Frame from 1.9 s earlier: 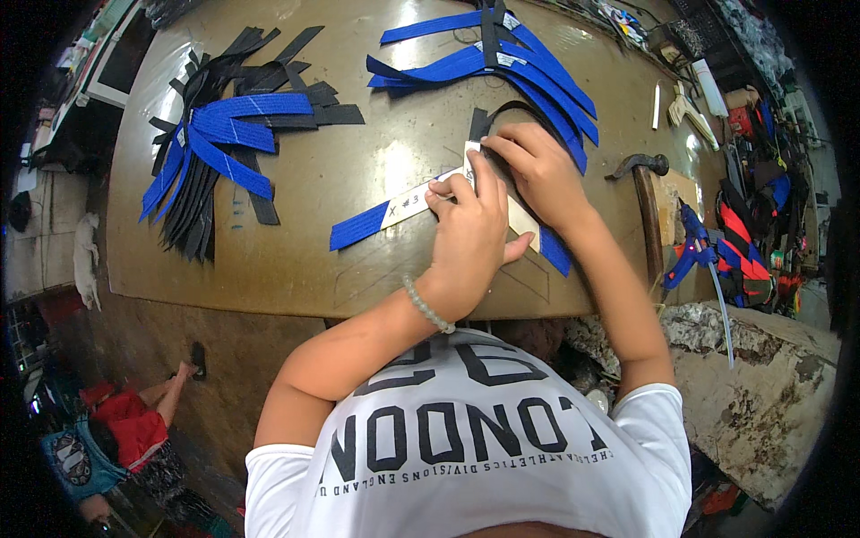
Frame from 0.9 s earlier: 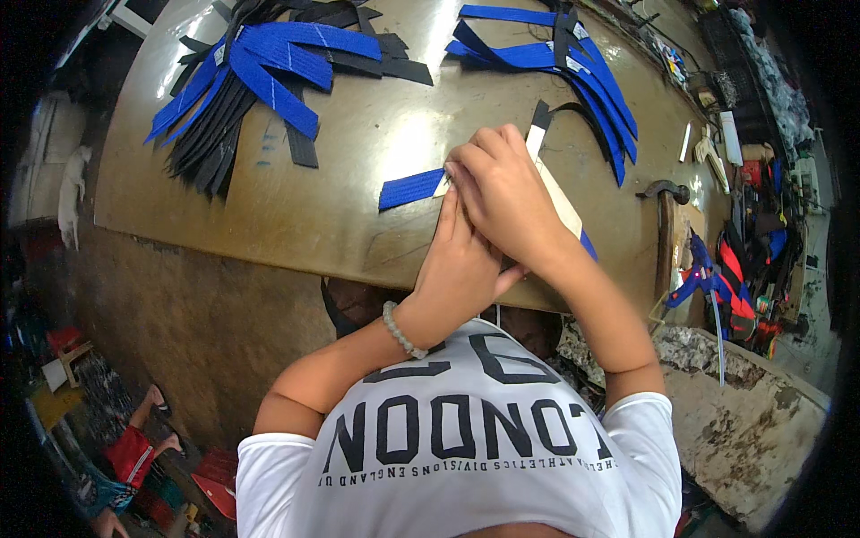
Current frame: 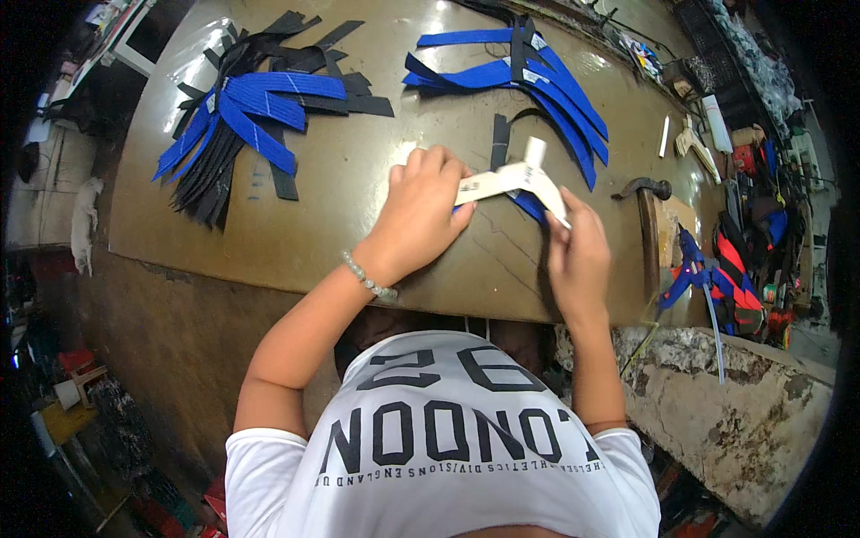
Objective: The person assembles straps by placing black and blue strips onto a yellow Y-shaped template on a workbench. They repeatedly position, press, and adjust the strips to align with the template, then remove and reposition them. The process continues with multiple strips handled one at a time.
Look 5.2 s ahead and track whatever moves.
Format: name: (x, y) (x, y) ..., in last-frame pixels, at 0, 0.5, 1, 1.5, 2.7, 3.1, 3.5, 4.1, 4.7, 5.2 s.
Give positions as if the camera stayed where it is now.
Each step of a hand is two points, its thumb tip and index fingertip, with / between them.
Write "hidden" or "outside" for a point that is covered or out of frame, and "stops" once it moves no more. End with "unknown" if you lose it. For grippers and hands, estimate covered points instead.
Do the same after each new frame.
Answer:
Y-shaped template, yellow and cream: (521, 178) (631, 167) (550, 192) (499, 233) (470, 173) (489, 191) (494, 195) (458, 169) stops
white marking pencil: hidden hidden (583, 220) (532, 266) (491, 222) (565, 228) (533, 228) hidden hidden hidden
blue and black Y-shaped strap: (517, 199) (459, 137) (250, 89) stops
blue and black Y-shaped strap: (517, 71) (517, 71) (517, 71) (509, 79) (363, 199) stops
left hand: (469, 208)/(464, 179) (407, 130)/(418, 118) (424, 49)/(430, 30) (471, 117)/(487, 99) (443, 203)/(452, 175) (498, 216)/(470, 159) (509, 233)/(469, 162) (509, 237)/(475, 166) (509, 234)/(476, 163) (485, 257)/(460, 196)
right hand: (561, 225)/(567, 209) (609, 230)/(609, 230) (567, 226)/(579, 212) (528, 266)/(538, 259) (486, 217)/(496, 206) (569, 230)/(564, 232) (537, 241)/(540, 230) (502, 146)/(500, 138) (505, 148)/(495, 135) (478, 148)/(480, 142)

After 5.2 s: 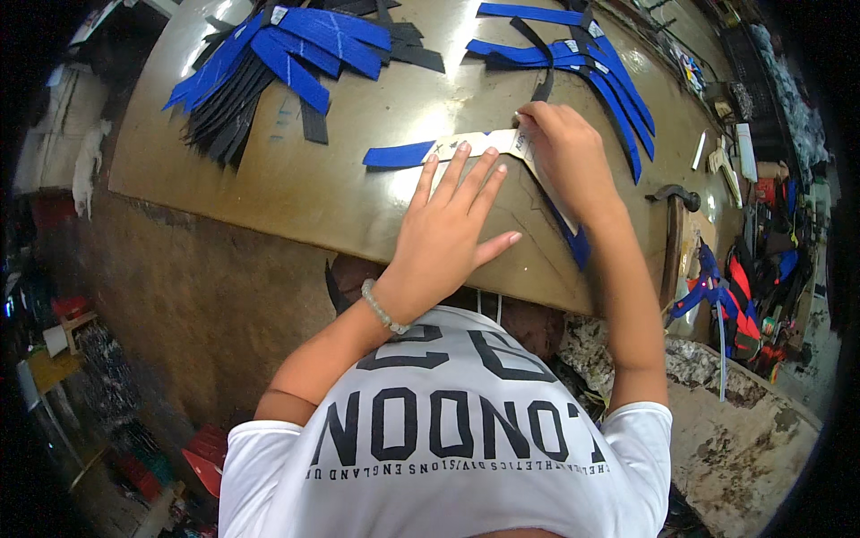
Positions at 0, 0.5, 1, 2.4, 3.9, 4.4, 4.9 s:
Y-shaped template, yellow and cream: (508, 141) (541, 154) (513, 142) (610, 226) (531, 162) (510, 157) (517, 157)
white marking pencil: hidden hidden hidden (632, 248) (546, 216) (625, 214) hidden
blue and black Y-shaped strap: hidden hidden hidden (577, 60) (399, 184) (419, 182) (419, 182)
blue and black Y-shaped strap: hidden hidden hidden (573, 47) (548, 112) stops
left hand: (517, 233)/(501, 166) (505, 233)/(500, 180) (511, 222)/(503, 168) (557, 46)/(561, 30) (476, 185)/(488, 163) (511, 182)/(516, 150) (552, 205)/(524, 138)
right hand: (526, 121)/(529, 116) (440, 146)/(448, 141) (524, 132)/(548, 136) (622, 249)/(633, 234) (542, 203)/(553, 195) (618, 211)/(604, 218) (582, 241)/(586, 231)

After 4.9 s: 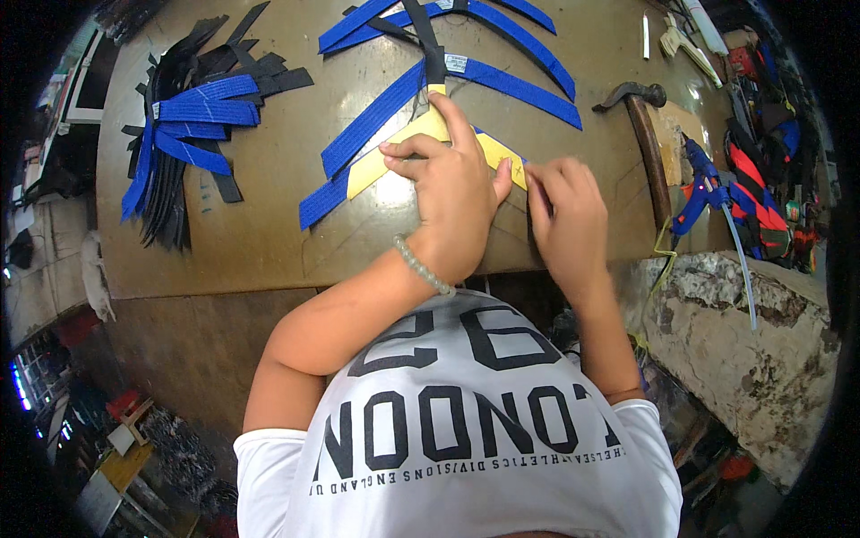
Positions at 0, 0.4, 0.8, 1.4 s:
right hand: (533, 186)/(534, 174) (469, 96)/(459, 83) (470, 92)/(456, 78) (460, 91)/(444, 75)

